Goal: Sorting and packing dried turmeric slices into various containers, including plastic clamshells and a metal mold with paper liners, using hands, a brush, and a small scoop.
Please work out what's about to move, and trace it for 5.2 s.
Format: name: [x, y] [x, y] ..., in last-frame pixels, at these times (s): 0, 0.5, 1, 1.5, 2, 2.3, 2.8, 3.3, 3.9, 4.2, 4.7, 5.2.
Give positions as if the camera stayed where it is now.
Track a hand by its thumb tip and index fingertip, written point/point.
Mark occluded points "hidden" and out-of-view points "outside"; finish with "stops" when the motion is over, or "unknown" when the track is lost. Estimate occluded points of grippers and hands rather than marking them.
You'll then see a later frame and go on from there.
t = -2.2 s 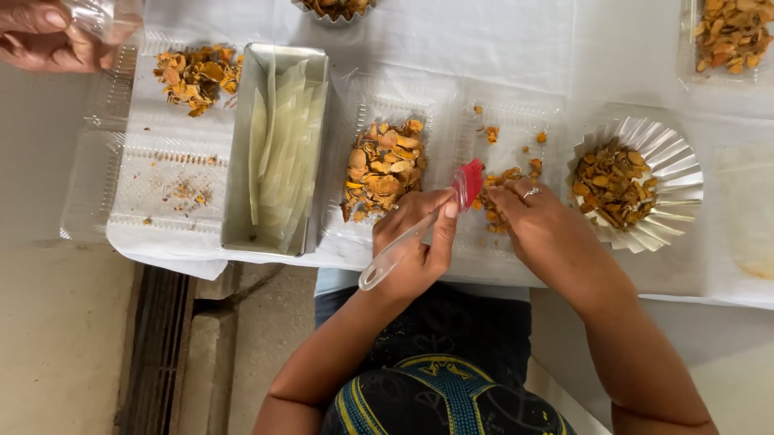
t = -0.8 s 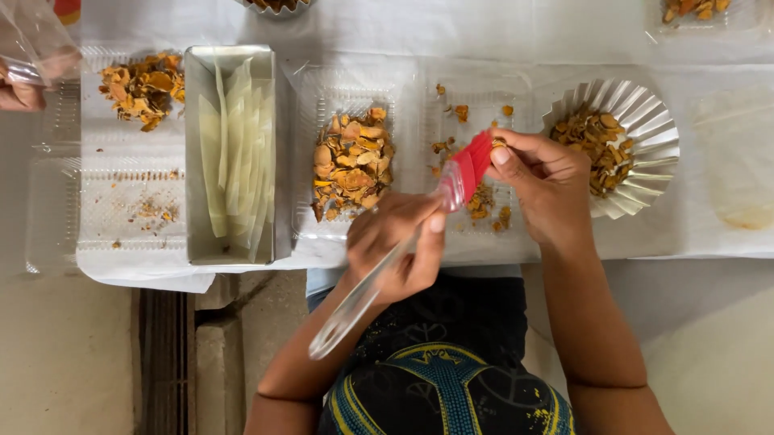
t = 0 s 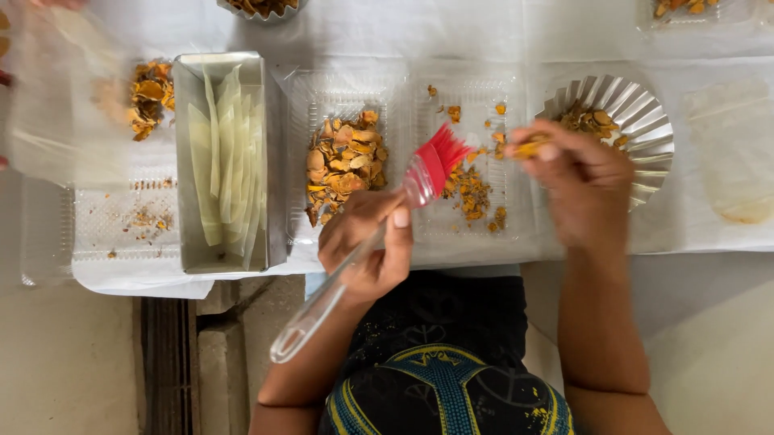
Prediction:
red silicone brush with clear handle: [377, 237] [365, 222] [345, 210] [343, 212] [348, 212] [363, 227] [403, 214] [379, 226] [386, 211] [388, 206] [392, 210] [394, 213]
pinch of dried turmeric pieces: hidden hidden hidden hidden hidden [479, 143] [493, 134] [605, 113] hidden hidden hidden hidden
left hand: [401, 211]/[404, 197] [388, 203]/[383, 188] [364, 196]/[357, 176] [355, 192]/[356, 172] [371, 188]/[370, 170] [386, 205]/[386, 185] [432, 194]/[437, 193] [410, 195]/[409, 192] [412, 191]/[414, 176] [412, 192]/[407, 173] [417, 185]/[413, 167] [418, 195]/[411, 174]
right hand: [535, 148]/[527, 127] [600, 127]/[606, 100] [448, 137]/[434, 93] [459, 207]/[454, 164] [463, 201]/[451, 190] [486, 156]/[481, 144] [492, 149]/[487, 134] [589, 123]/[597, 114] [582, 118]/[567, 97] [507, 121]/[481, 93] [475, 174]/[456, 154] [505, 174]/[478, 160]

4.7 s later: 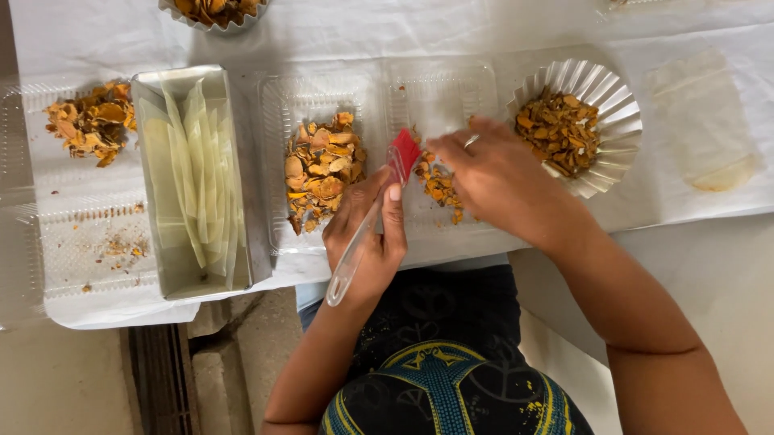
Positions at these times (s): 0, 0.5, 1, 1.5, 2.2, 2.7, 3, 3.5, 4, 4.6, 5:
red silicone brush with clear handle: [373, 213] [375, 215] [375, 216] [375, 216] [355, 228] [350, 231] [342, 245] [378, 245] [359, 249] [355, 226] [348, 214]
pinch of dried turmeric pieces: hidden hidden hidden hidden hidden hidden [446, 155] [468, 135] [489, 139] hidden hidden
left hand: [395, 186]/[389, 168] [398, 196]/[388, 175] [396, 194]/[390, 175] [396, 189]/[393, 173] [371, 199]/[369, 178] [368, 203]/[366, 182] [366, 216]/[364, 195] [402, 218]/[409, 202] [386, 217]/[394, 207] [379, 201]/[382, 183] [372, 194]/[370, 169]
right hand: [453, 168]/[432, 150] [482, 166]/[454, 154] [476, 175]/[450, 147] [470, 188]/[465, 193] [441, 205]/[424, 146] [443, 182]/[443, 182] [451, 160]/[439, 143] [463, 149]/[455, 131] [493, 138]/[489, 115] [591, 123]/[583, 112] [472, 199]/[461, 155]

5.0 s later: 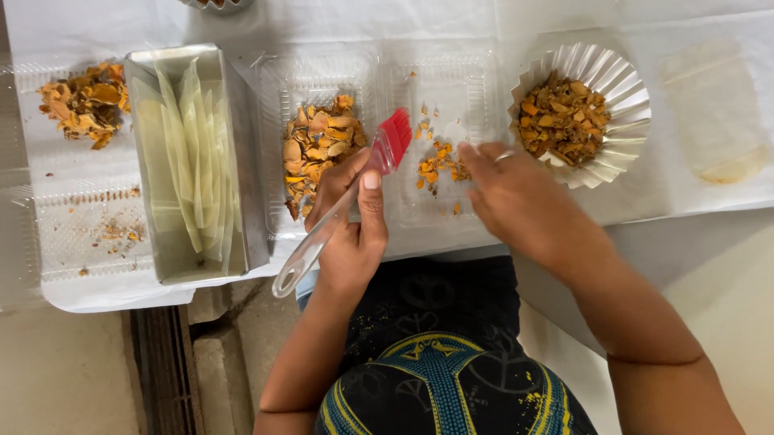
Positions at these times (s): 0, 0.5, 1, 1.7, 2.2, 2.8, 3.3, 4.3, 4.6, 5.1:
red silicone brush with clear handle: [346, 201] [342, 195] [352, 193] [353, 194] [354, 198] [354, 200] [386, 219] [357, 217] [354, 211] [355, 207]
pinch of dried turmeric pieces: hidden hidden hidden [426, 154] [443, 151] [456, 134] [467, 119] hidden hidden hidden
left hand: [370, 180]/[368, 155] [369, 165]/[365, 141] [373, 164]/[370, 146] [375, 165]/[369, 147] [376, 171]/[373, 152] [379, 171]/[375, 154] [416, 191]/[422, 176] [386, 190]/[389, 172] [378, 187]/[382, 167] [379, 188]/[377, 162]
right hand: [473, 188]/[463, 143] [449, 122]/[429, 117] [437, 148]/[417, 133] [417, 168]/[419, 148] [444, 197]/[438, 150] [441, 170]/[426, 160] [473, 121]/[471, 109] [577, 116]/[576, 107] [595, 110]/[592, 103] [515, 153]/[520, 131]

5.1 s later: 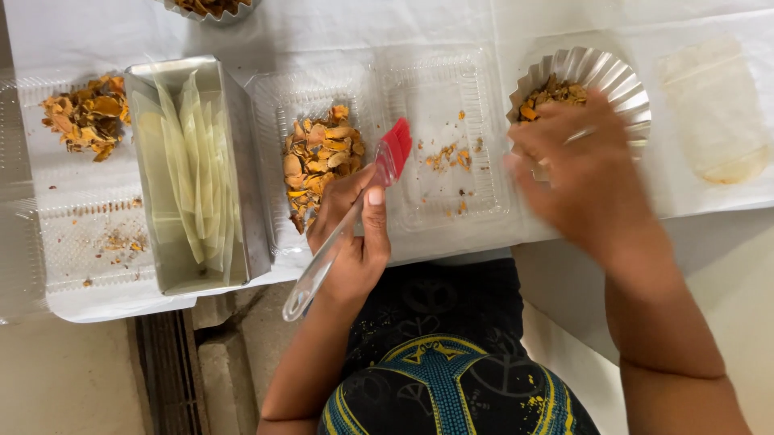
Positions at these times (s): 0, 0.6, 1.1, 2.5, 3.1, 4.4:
right hand: [512, 157]/[517, 135] [503, 197]/[485, 202] [469, 210]/[471, 223] [490, 142]/[457, 102] [472, 160]/[455, 153] [455, 186]/[451, 175]

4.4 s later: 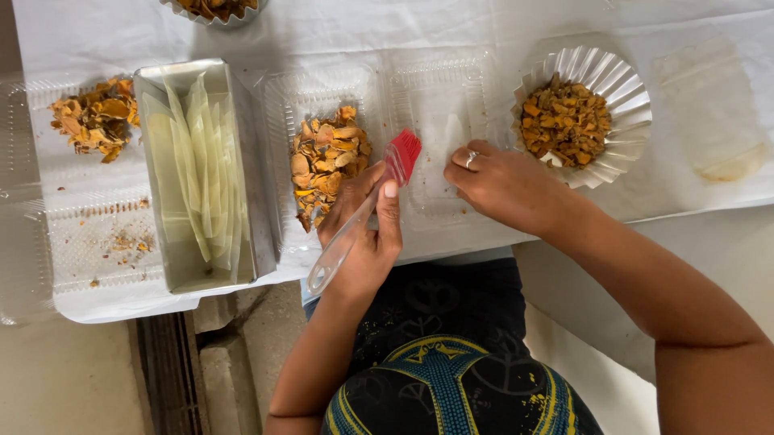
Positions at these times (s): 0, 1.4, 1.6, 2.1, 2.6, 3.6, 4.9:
red silicone brush with clear handle: [366, 208] [363, 235] [364, 236] [366, 225] [325, 187] [325, 176] [325, 176]
clear zip pouch with yellow stain: [711, 112] [711, 112] [711, 112] [711, 112] [711, 112] hidden [737, 124]
left hand: [388, 181]/[382, 165] [392, 209]/[390, 191] [391, 212]/[387, 192] [379, 202]/[381, 175] [385, 215]/[342, 160] [289, 238]/[312, 194] [395, 258]/[371, 231]
right hand: [459, 186]/[455, 175] [575, 120]/[565, 83] [489, 150]/[487, 140] [465, 203]/[457, 193] [455, 240]/[457, 219] [460, 229]/[454, 213] [746, 89]/[770, 88]

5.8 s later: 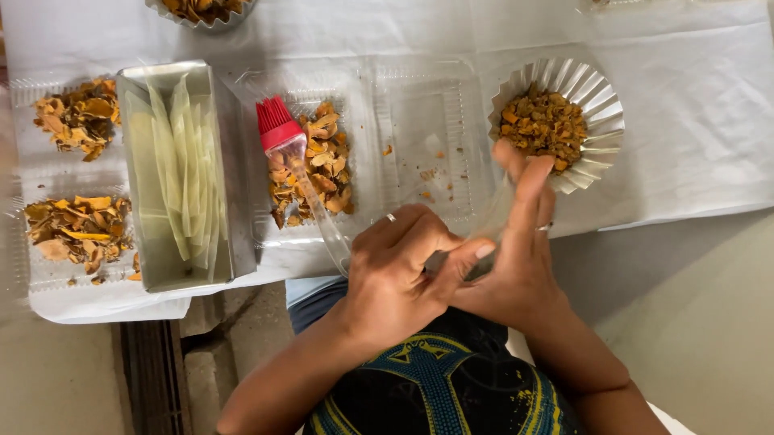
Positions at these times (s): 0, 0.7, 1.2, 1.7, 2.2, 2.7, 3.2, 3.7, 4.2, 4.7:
clear zip pouch with yellow stain: [493, 217] [467, 228] [461, 250] [496, 235] [497, 219] [481, 179] [480, 191] [509, 213] [499, 200] [527, 264]
left hand: [485, 248]/[448, 257] [443, 250]/[455, 230] [413, 251]/[426, 224] [481, 228]/[492, 221] [434, 233]/[448, 243] [430, 241]/[451, 227] [439, 248]/[456, 236] [482, 279]/[462, 268] [444, 242]/[451, 237] [538, 317]/[519, 238]
right hand: [421, 259]/[549, 163] [414, 254]/[504, 155] [410, 262]/[437, 218] [441, 257]/[497, 188] [442, 227]/[506, 157] [498, 245]/[662, 155] [553, 181]/[568, 184] [536, 165]/[546, 171] [572, 203]/[586, 214] [525, 325]/[527, 200]

